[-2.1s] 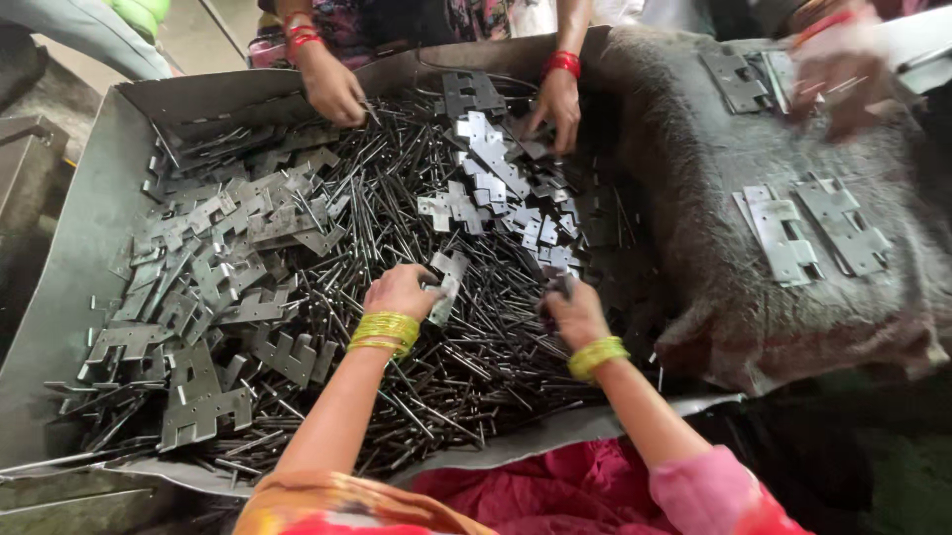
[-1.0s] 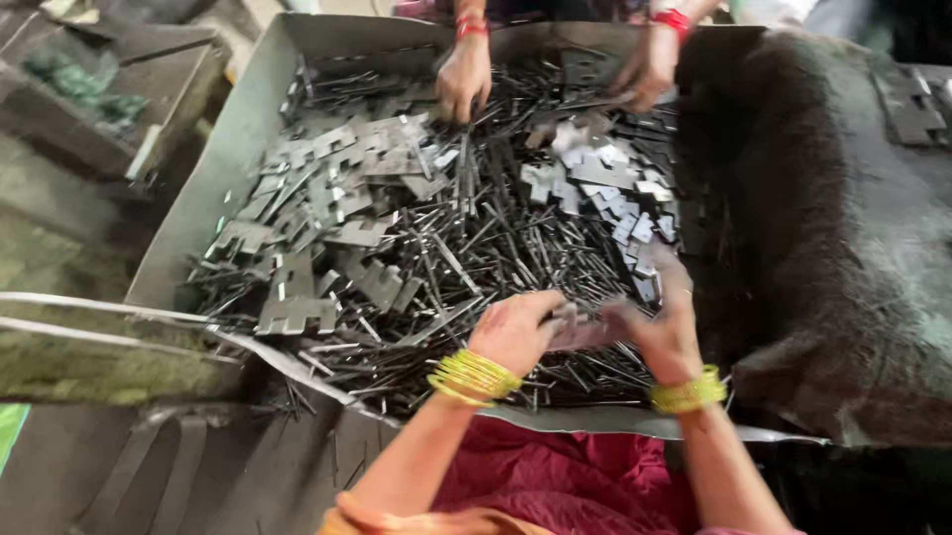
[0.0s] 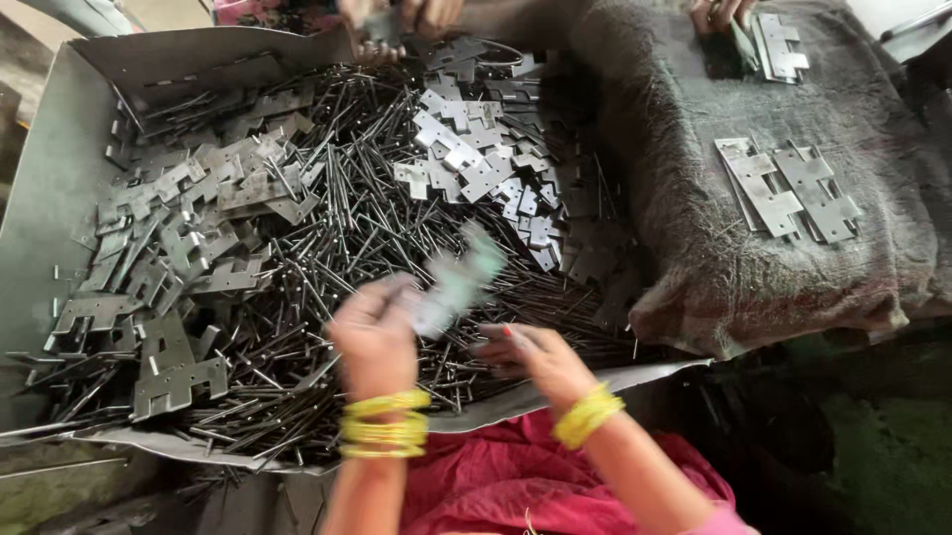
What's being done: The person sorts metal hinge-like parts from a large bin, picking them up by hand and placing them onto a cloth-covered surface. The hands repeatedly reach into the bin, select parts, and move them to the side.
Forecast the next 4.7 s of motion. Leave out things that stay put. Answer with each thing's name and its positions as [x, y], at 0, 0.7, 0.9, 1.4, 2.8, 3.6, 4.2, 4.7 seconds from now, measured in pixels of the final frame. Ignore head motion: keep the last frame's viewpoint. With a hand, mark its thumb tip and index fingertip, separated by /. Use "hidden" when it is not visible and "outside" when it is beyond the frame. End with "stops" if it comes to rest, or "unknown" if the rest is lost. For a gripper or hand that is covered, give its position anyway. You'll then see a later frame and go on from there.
notched metal hinge plates: [455, 282] [537, 244] [553, 236] [543, 285] [449, 363] [939, 185] [847, 128] [847, 128]
notched metal hinge plates: hidden hidden hidden hidden hidden [564, 290] [603, 260] [535, 284]
left hand: [409, 301]/[408, 286] [468, 227]/[465, 223] [478, 190]/[477, 184] [515, 321]/[525, 295] [447, 359]/[460, 336] [548, 282]/[539, 282] [578, 265]/[576, 263] [446, 252]/[447, 247]
right hand: [516, 322]/[491, 325] [531, 260]/[533, 261] [556, 252]/[563, 249] [572, 259]/[513, 263] [490, 364]/[476, 332] [920, 204]/outside [667, 222]/[668, 205] [526, 292]/[529, 295]

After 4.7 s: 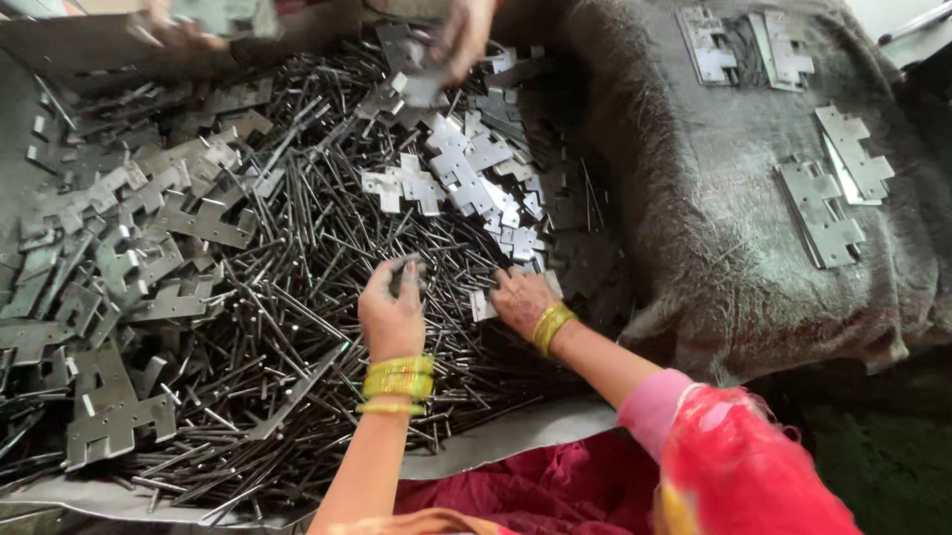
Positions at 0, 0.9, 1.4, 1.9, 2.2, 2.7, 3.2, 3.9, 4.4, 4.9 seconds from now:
notched metal hinge plates: [513, 294] [524, 321] [472, 321] [500, 255] [737, 136] [743, 156] [743, 156] [743, 156] [743, 156] hidden
notched metal hinge plates: hidden hidden hidden hidden hidden [375, 348] [512, 304] [682, 201] [550, 313] [554, 308]
left hand: [417, 263]/[419, 257] [455, 310]/[461, 291] [455, 336]/[438, 320] [207, 280]/[216, 271] [209, 308]/[201, 274] [342, 322]/[317, 268] [386, 345]/[353, 301] [519, 286]/[520, 284] [475, 342]/[467, 330] [549, 281]/[540, 269]
right hand: [504, 299]/[507, 302] [515, 295]/[506, 289] [475, 290]/[473, 283] [529, 276]/[524, 266] [732, 146]/[772, 136] [425, 373]/[425, 303] [472, 264]/[479, 251] [633, 205]/[629, 211] [547, 304]/[534, 294] [585, 277]/[543, 286]

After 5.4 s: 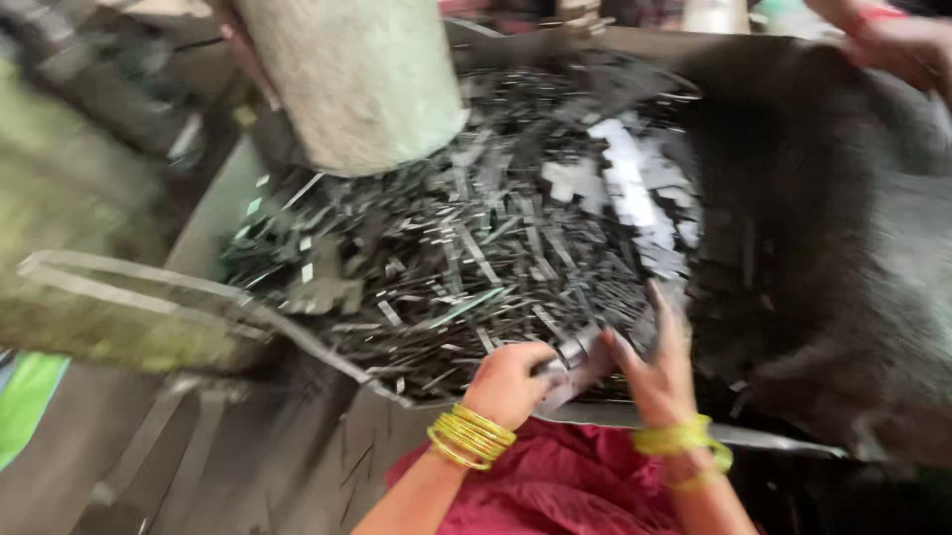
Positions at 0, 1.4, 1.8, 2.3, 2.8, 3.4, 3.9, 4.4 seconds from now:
notched metal hinge plates: [580, 364] outside outside outside outside hidden hidden hidden
notched metal hinge plates: hidden [612, 347] [592, 271] [775, 374] [730, 396] [703, 378] [698, 376] [638, 343]
left hand: [562, 380]/[559, 367] [604, 390]/[615, 369] [555, 348]/[551, 333] [695, 342]/[699, 323] [702, 326]/[701, 318] [606, 262]/[600, 258] [633, 300]/[633, 303] [613, 355]/[608, 327]
right hand: [604, 341]/[624, 303] [648, 330]/[627, 340] [587, 277]/[595, 266] [782, 347]/[766, 341] [738, 377]/[732, 362] [712, 365]/[708, 348] [704, 364]/[701, 346] [632, 332]/[635, 318]

